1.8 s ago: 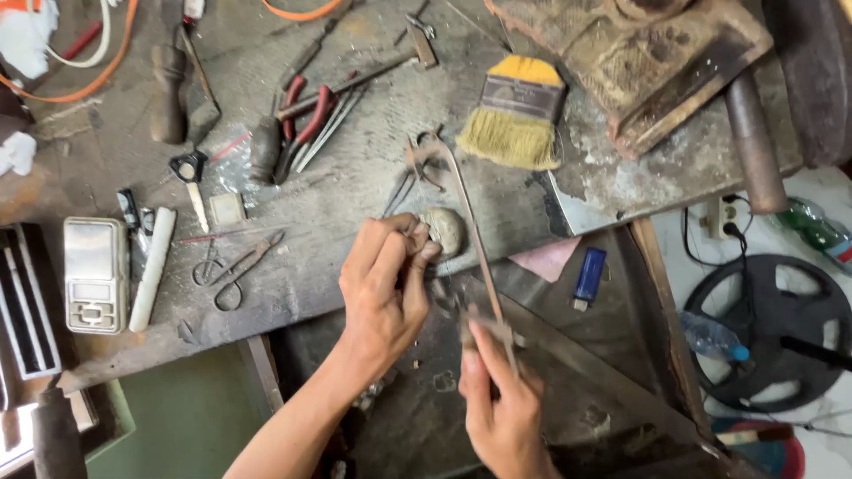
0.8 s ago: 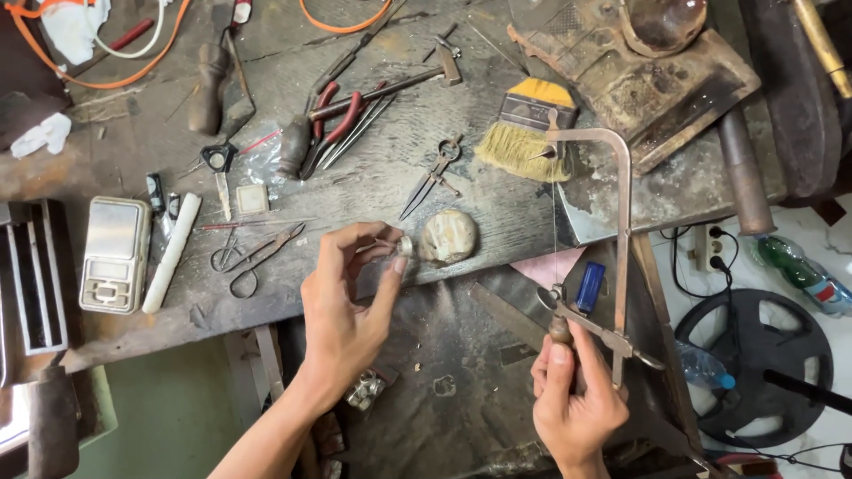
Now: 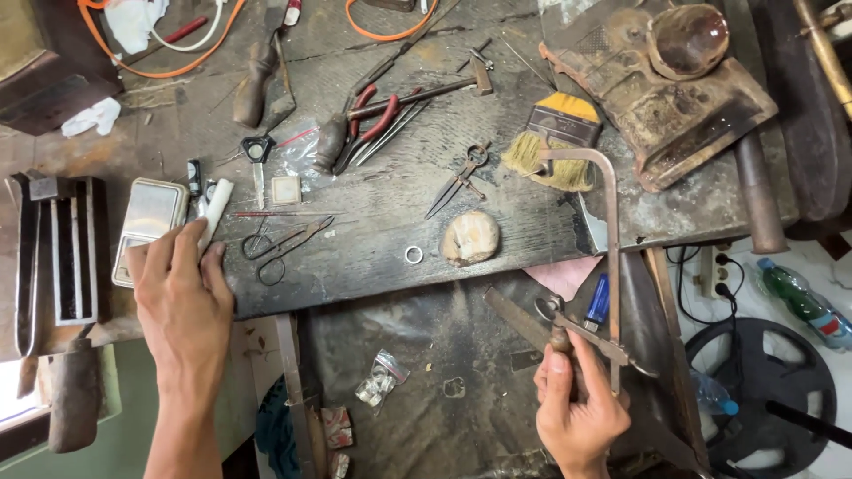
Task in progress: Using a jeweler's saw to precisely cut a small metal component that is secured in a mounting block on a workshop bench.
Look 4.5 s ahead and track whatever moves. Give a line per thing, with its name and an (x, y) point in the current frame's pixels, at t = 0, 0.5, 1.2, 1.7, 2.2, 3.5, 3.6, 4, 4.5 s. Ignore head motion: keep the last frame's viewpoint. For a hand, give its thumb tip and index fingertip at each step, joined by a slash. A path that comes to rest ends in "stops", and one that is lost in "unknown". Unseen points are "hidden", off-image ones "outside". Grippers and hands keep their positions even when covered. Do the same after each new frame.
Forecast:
jeweler's saw: (614, 279) (498, 304) (532, 307) (590, 274) (529, 262) (531, 280) (523, 257) (531, 281) (526, 256)
small silver ring: (414, 254) (414, 254) (414, 254) (474, 234) (478, 223) (474, 218) stops
white wax stick: (210, 224) (375, 321) (250, 218) (226, 209) stops
left hand: (211, 243)/(203, 222) (366, 327)/(372, 288) (270, 237)/(258, 207) (468, 245)/(473, 231) (481, 240)/(478, 232) (476, 232)/(470, 236) stops
right hand: (557, 355)/(565, 334) (489, 392)/(491, 364) (507, 380)/(516, 353) (526, 377)/(560, 324) (517, 347)/(521, 317) (512, 353)/(512, 327) (504, 337)/(505, 308) (514, 361)/(514, 333) (509, 339)/(509, 306)

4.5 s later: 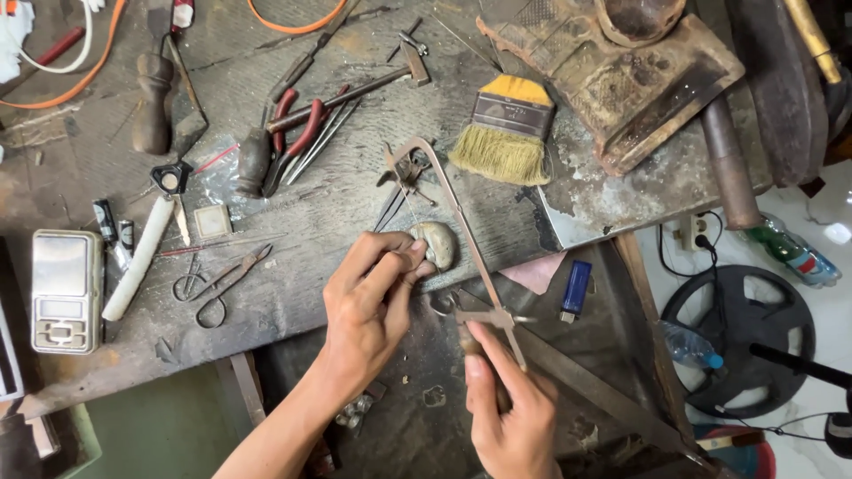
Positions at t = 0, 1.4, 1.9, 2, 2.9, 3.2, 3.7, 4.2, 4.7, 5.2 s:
jeweler's saw: (483, 269) (501, 299) (486, 276) (500, 299) (498, 302) (497, 299) (479, 266) (483, 275) (497, 302) (489, 279)
right hand: (473, 364)/(471, 326) (501, 400)/(496, 363) (479, 376)/(475, 335) (500, 400)/(495, 363) (498, 403)/(492, 367) (492, 402)/(490, 365) (474, 365)/(470, 324) (479, 373)/(477, 335) (500, 402)/(494, 367) (493, 380)/(491, 344)

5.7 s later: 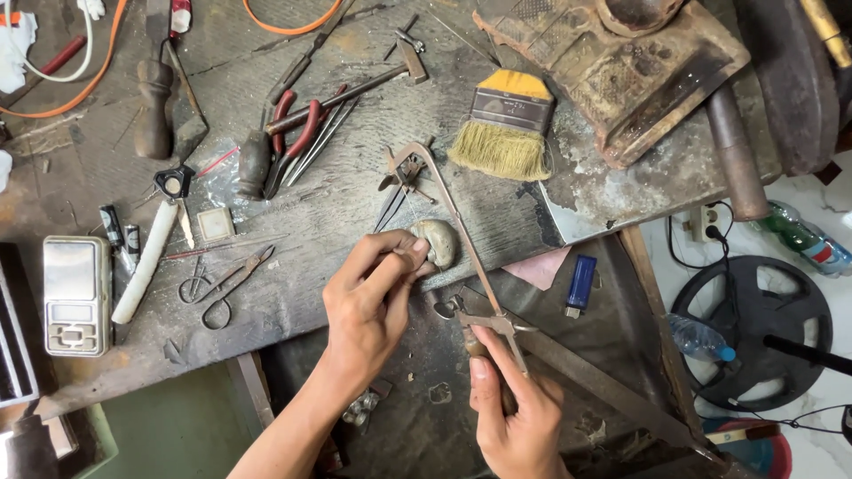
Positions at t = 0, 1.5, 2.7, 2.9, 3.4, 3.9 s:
jeweler's saw: (482, 273) (491, 285) (474, 259) (474, 256) (475, 263) (485, 274)
right hand: (478, 367)/(478, 330) (493, 382)/(487, 348) (477, 355)/(472, 319) (477, 352)/(472, 315) (476, 357)/(471, 321) (487, 372)/(484, 335)

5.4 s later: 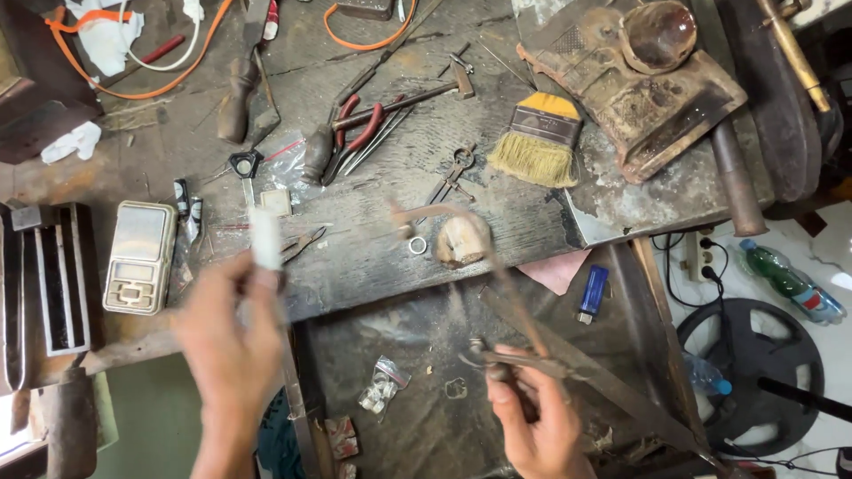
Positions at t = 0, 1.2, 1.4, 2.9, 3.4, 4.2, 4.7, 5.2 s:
jeweler's saw: (519, 306) (565, 272) (519, 276) (504, 255) (516, 277) (510, 274) (504, 251) (507, 259)
small silver ring: (417, 245) (448, 238) (457, 227) stops
white wax stick: (266, 253) (215, 235) stops
left hand: (268, 276)/(257, 258) (450, 245)/(451, 227) (466, 242)/(465, 235) stops
right hand: (498, 390)/(503, 355) (528, 376)/(540, 316) (511, 365)/(521, 339) (499, 335)/(502, 307) (517, 363)/(516, 334) (512, 356)/(515, 327) (501, 338)/(501, 306) (501, 349)/(504, 316)

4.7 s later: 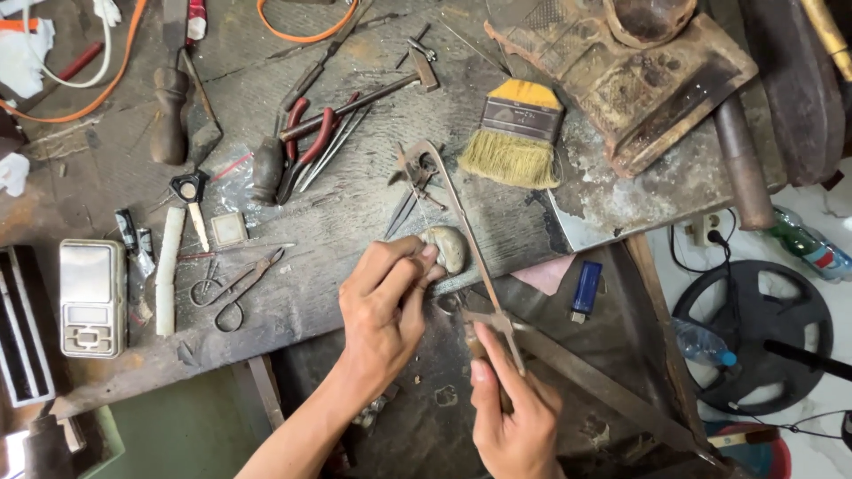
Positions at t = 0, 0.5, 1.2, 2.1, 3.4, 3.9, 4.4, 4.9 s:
jeweler's saw: (482, 270) (485, 278) (523, 289) (490, 284) (501, 295) (501, 302) (485, 284) (564, 280)
right hand: (481, 368)/(481, 331) (482, 378)/(484, 342) (504, 386)/(508, 357) (493, 379)/(494, 346) (505, 394)/(502, 361) (508, 398)/(503, 367) (489, 381)/(492, 345) (540, 388)/(546, 356)

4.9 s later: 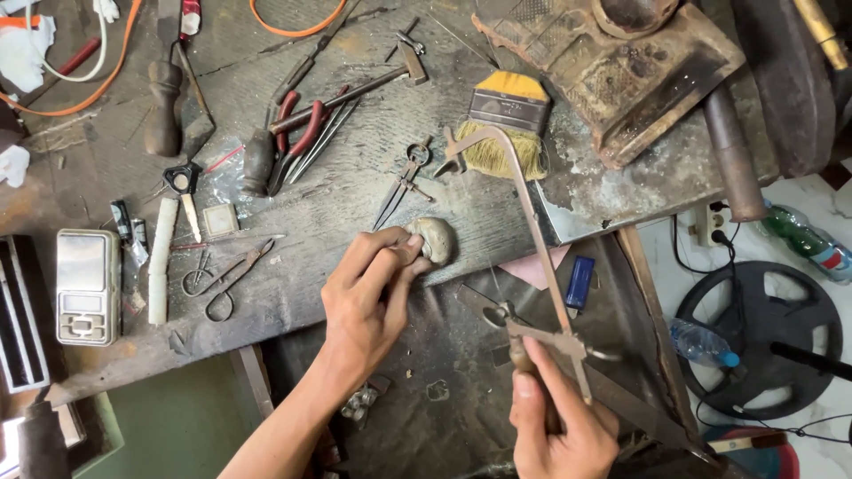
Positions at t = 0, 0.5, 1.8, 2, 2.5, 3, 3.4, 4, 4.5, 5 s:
jeweler's saw: (549, 270) (586, 257) (567, 260) (535, 271) (403, 335) (506, 286) (540, 261) (485, 274) (475, 274) (473, 275)
small silver ring: (414, 236) (417, 243) (359, 268) (359, 268) (359, 268) (359, 268) (399, 251) (422, 239) stops
white wax stick: (160, 261) (160, 261) (160, 261) (152, 256) (354, 341) (214, 246) stops
left hand: (420, 252)/(412, 257) (421, 257)/(411, 242) (168, 269)/(133, 261) (145, 276)/(128, 261) (337, 358)/(354, 328) (350, 292)/(350, 254) (381, 247)/(393, 243) (421, 248)/(411, 257) (413, 254)/(408, 260) (415, 256)/(417, 255)
right hand: (524, 378)/(531, 346) (547, 363)/(556, 328) (524, 382)/(535, 345) (502, 386)/(515, 350) (435, 421)/(434, 394) (491, 391)/(508, 357) (507, 381)/(543, 321) (483, 370)/(491, 344) (473, 366)/(476, 335) (477, 366)/(479, 338)

